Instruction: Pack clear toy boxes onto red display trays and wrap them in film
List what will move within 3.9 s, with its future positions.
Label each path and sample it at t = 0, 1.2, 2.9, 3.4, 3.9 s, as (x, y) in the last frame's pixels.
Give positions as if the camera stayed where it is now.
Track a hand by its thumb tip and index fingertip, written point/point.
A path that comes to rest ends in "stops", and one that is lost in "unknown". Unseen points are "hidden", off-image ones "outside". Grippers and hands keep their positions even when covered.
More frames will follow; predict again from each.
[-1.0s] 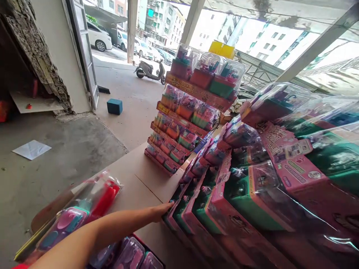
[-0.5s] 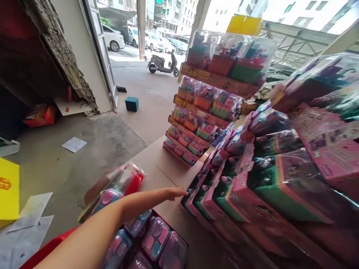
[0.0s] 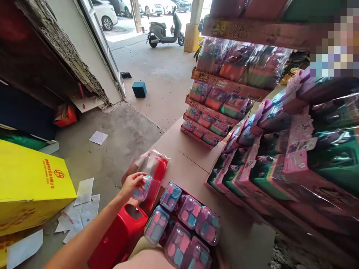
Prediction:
clear toy box with green base: (142, 187) (146, 191) outside outside outside
stack of clear film bags with red strips: (151, 176) (149, 176) outside outside outside
right hand: (221, 246)/(217, 241) (133, 211)/(135, 187) outside outside outside

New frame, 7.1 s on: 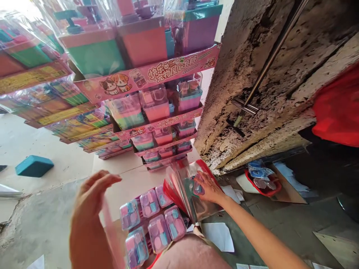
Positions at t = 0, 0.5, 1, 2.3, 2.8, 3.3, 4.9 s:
clear toy box with green base: (197, 186) (193, 181) (190, 177) (196, 180) (196, 181) (199, 182) (205, 182)
single clear film bag with red strip: (111, 228) (83, 225) (70, 223) (129, 187) (132, 178) stops
right hand: (199, 193)/(193, 180) (193, 188)/(188, 175) (192, 180)/(188, 167) (197, 181)/(204, 169) (197, 184)/(204, 171) (201, 185)/(211, 173) (209, 185)/(220, 176)

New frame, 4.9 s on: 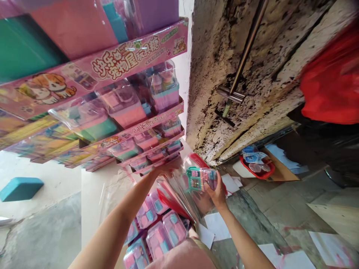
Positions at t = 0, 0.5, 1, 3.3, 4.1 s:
clear toy box with green base: (201, 179) (202, 181) (211, 182) (183, 181) (187, 184)
stack of clear film bags with red strips: (185, 194) (186, 195) (186, 196) (196, 189) (198, 188)
right hand: (206, 183)/(216, 171) (207, 184)/(216, 174) (218, 185)/(222, 177) (193, 187)/(181, 173) (195, 189)/(181, 174)

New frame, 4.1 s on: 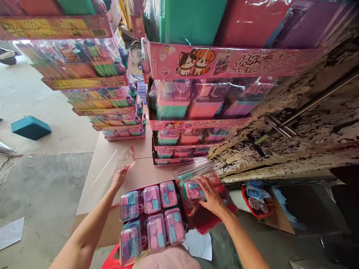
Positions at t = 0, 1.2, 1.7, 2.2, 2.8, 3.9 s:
single clear film bag with red strip: hidden (110, 202) (104, 192) (68, 265) outside outside
red display tray with six toy boxes: (151, 219) (152, 219) (120, 209) stops
right hand: (202, 198)/(196, 179) (186, 212)/(182, 207) (156, 211)/(156, 201) (145, 243)/(153, 225) outside outside

